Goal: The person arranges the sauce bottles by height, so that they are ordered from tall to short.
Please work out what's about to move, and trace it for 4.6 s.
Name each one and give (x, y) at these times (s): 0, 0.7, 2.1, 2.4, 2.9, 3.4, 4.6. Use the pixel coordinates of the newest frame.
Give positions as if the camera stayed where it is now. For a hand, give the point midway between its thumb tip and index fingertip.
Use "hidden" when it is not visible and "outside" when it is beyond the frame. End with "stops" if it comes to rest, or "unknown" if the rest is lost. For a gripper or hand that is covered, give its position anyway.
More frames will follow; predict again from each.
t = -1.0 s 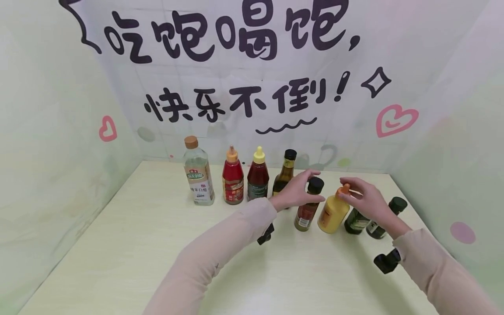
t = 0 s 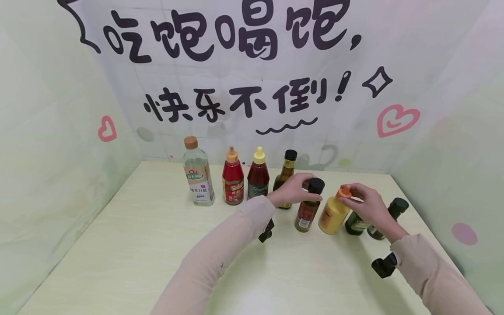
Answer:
small black-capped bottle with red label: (308, 208) (307, 208) (310, 189) stops
yellow squeeze bottle with orange cap: (334, 213) (334, 213) (335, 212) (335, 212) (334, 212) (334, 212) (339, 202)
left hand: (323, 192) (322, 192) (323, 173) (323, 172) stops
right hand: (343, 194) (343, 193) (343, 194) (343, 195) (343, 194) (343, 193) (348, 184)

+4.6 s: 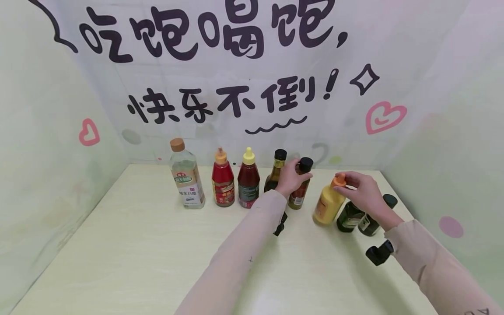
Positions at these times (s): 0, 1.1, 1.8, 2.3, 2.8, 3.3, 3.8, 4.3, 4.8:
yellow squeeze bottle with orange cap: (329, 202) (322, 193) stops
left hand: (311, 168) (309, 167) (308, 167) (307, 169) (307, 180) (317, 189) (355, 201) (368, 193) (375, 198)
right hand: (337, 182) (328, 173) (330, 171) (339, 167) (353, 167) (374, 172) (390, 184) (389, 195) (387, 198)

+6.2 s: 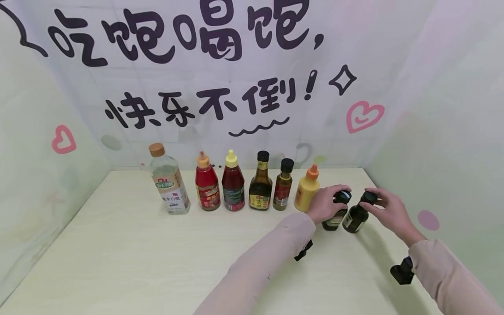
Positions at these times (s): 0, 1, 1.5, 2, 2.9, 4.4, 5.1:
square dark green bottle with green label: (335, 212) (333, 197) stops
round dark green bottle with white label: (357, 215) (357, 215) (357, 214) (356, 214) (356, 213) (350, 195) (348, 195)
left hand: (353, 198) (347, 184) (345, 184) (343, 180) stops
right hand: (367, 198) (367, 197) (366, 197) (366, 197) (367, 197) (358, 177) (357, 176)

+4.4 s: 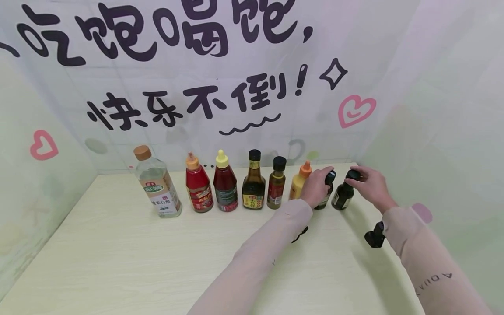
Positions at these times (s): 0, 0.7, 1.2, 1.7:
left hand: (335, 178) (335, 178) (332, 180) (323, 191)

